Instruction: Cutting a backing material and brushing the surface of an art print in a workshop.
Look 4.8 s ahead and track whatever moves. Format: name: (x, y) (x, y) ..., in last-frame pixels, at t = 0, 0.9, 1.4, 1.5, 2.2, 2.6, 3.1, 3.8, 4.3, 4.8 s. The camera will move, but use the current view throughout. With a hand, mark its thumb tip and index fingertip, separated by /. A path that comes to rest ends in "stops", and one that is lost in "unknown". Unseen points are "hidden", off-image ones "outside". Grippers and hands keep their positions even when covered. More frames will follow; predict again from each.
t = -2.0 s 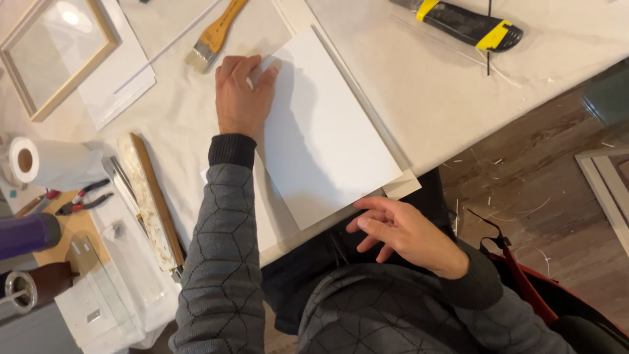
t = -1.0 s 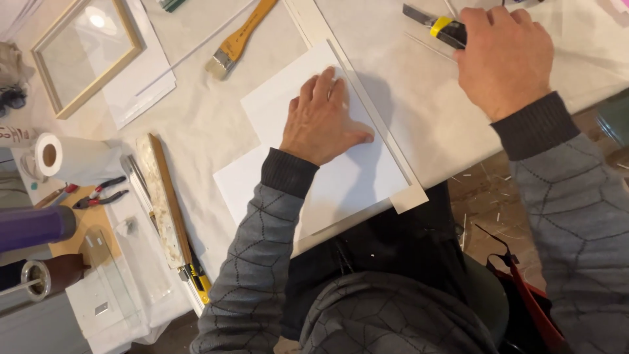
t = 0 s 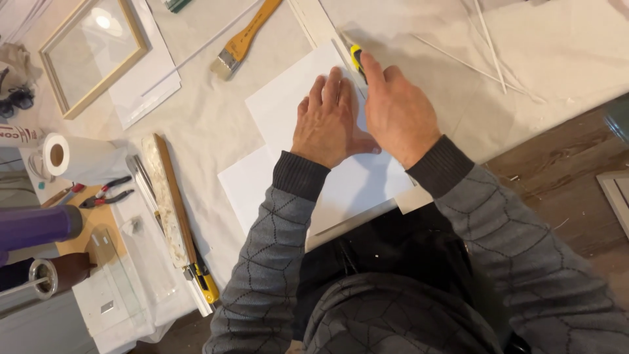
black and yellow utility knife: (361, 62) (355, 67) (356, 65) (356, 66) (359, 71) (369, 86) (384, 108) (414, 151) (433, 181) (451, 214)
left hand: (376, 152)/(344, 78) (381, 155)/(345, 77) (383, 157)/(344, 77) (383, 155)/(344, 77) (384, 158)/(344, 77) (384, 157)/(345, 76) (385, 156)/(347, 76) (387, 155)/(349, 76) stops
right hand: (371, 92)/(368, 54) (368, 93)/(361, 59) (368, 89)/(363, 56) (368, 90)/(363, 57) (371, 96)/(365, 61) (379, 109)/(374, 75) (391, 131)/(390, 97) (421, 179)/(419, 143) (441, 209)/(437, 171) (457, 243)/(455, 201)

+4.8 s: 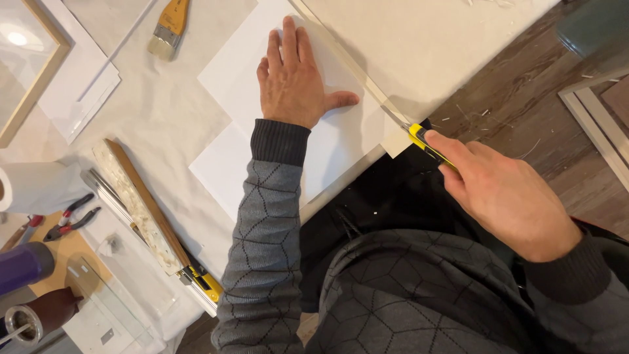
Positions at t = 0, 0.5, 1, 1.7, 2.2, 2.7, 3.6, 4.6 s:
black and yellow utility knife: (430, 148) (469, 167) (438, 22) (442, 20) hidden hidden (342, 51) (344, 59)
left hand: (358, 105)/(297, 29) (358, 103)/(295, 28) (364, 128)/(310, 62) (357, 180)/(323, 141) (357, 179)/(321, 141) (354, 176)/(318, 142) (370, 161)/(348, 128) (375, 153)/(352, 124)
right hand: (442, 175)/(431, 133) (482, 189)/(472, 144) (441, 55)/(438, 10) outside outside (410, 0)/outside (354, 72)/(343, 38) (356, 79)/(347, 48)

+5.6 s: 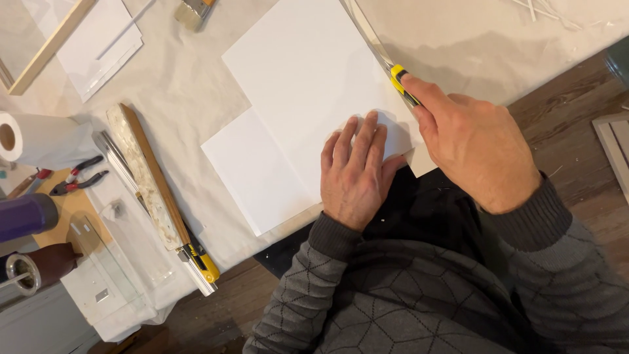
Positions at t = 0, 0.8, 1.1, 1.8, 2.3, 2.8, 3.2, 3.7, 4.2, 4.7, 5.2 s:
black and yellow utility knife: (407, 88) (443, 146) (448, 155) (456, 174) (459, 183) (462, 186) (464, 188) (481, 200) (498, 91) (553, 79) hidden
right hand: (415, 110)/(411, 78) (451, 173)/(445, 137) (455, 184)/(449, 145) (464, 204)/(459, 165) (471, 212)/(462, 173) (473, 214)/(464, 175) (475, 216)/(464, 179) (485, 218)/(480, 181) (475, 104)/(491, 91) (456, 98)/(468, 101) (559, 32)/(546, 41)

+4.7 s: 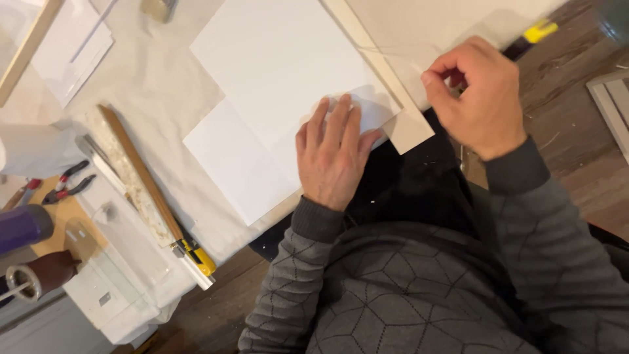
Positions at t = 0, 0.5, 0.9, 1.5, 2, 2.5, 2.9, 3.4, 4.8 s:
black art print with pink figure and white back: (297, 79) (297, 79) (297, 79) (297, 79) (285, 78) (243, 115) (262, 121) (268, 124) (295, 121)
thin black paper offcut: (403, 61) hidden hidden hidden outside stops
thin curled white paper offcut: (362, 46) (362, 46) (362, 46) (336, 44) (284, 71) (229, 110) (271, 119) (297, 130) (293, 48)
left hand: (378, 133)/(355, 106) (377, 134)/(355, 107) (374, 136)/(354, 107) (317, 144)/(281, 126) (228, 149)/(232, 133) (121, 169)/(152, 115) (202, 187)/(202, 155) (221, 189)/(213, 160) (240, 190)/(233, 162)
right hand: (426, 76)/(438, 77) outside/(513, 9) (393, 63)/(399, 36) (367, 70)/(384, 64) (351, 94)/(356, 78) (323, 50)/(319, 47) (317, 56)/(301, 45) (322, 51)/(326, 69) (340, 59)/(334, 65)

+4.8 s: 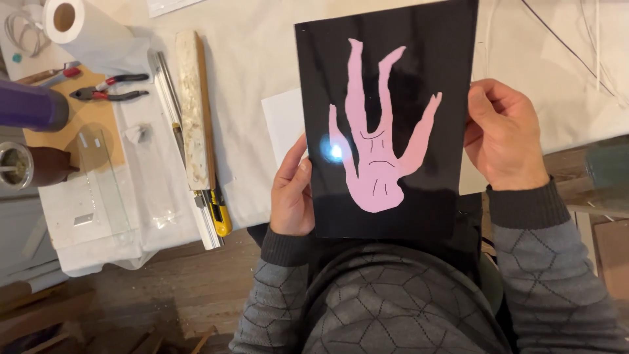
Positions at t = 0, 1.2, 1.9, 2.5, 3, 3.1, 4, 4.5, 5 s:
black art print with pink figure and white back: (381, 126) (242, 130) (280, 125) (312, 124) (330, 127) (334, 131) (333, 130) (335, 129) (338, 128)
flat brush with yellow wooden handle: outside outside outside (498, 60) (458, 116) (435, 90) (413, 189) (460, 117) (460, 139)
thin curled white paper offcut: (486, 64) hidden hidden (442, 88) stops
left hand: (306, 162)/(308, 134) (203, 229)/(195, 196) (234, 219)/(225, 192) (251, 211)/(247, 179) (261, 215)/(258, 180) (262, 216)/(258, 181) (262, 220)/(260, 183) (263, 218)/(260, 182) (267, 217)/(262, 181)
right hand: (472, 93)/(461, 95) outside outside (498, 119)/(510, 67) (475, 119)/(471, 94) (469, 107)/(457, 88) (458, 180)/(440, 166) (567, 90)/(530, 105) (561, 119)/(521, 121)

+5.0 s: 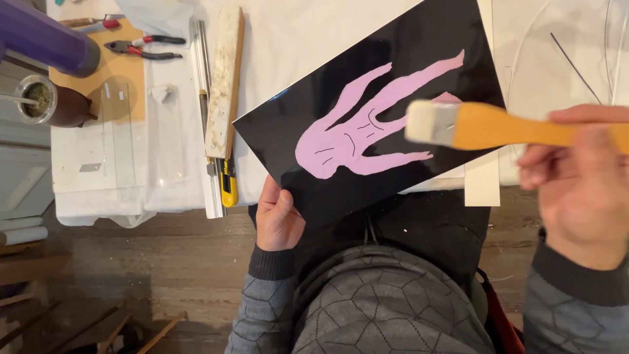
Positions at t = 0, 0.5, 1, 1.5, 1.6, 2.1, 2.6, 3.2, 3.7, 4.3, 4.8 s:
black art print with pink figure and white back: (370, 119) (354, 115) (353, 115) (360, 111) (357, 110) (338, 94) (343, 92) (366, 90) (337, 95) (340, 103) (337, 106)
flat brush with yellow wooden handle: (506, 129) (431, 206) (562, 174) (405, 237) (400, 265) (429, 213) (476, 214) (336, 285) (423, 216) (463, 188) (542, 192)
left hand: (286, 193)/(286, 159) (278, 191)/(277, 158) (277, 194)/(276, 160) (280, 188)/(279, 155) (280, 186)/(277, 153) (263, 178)/(256, 144) (263, 179)/(262, 139) (281, 175)/(278, 141) (263, 181)/(257, 145) (265, 188)/(262, 148) (268, 188)/(264, 150)
right hand: (595, 129)/(556, 128) (467, 205)/(448, 196) outside/(585, 211) (440, 229)/(423, 222) (413, 260)/(399, 253) (425, 233)/(416, 215) (504, 210)/(489, 200) (340, 289)/(330, 280) (411, 224)/(411, 216) (508, 194)/(508, 185) (596, 195)/(584, 194)

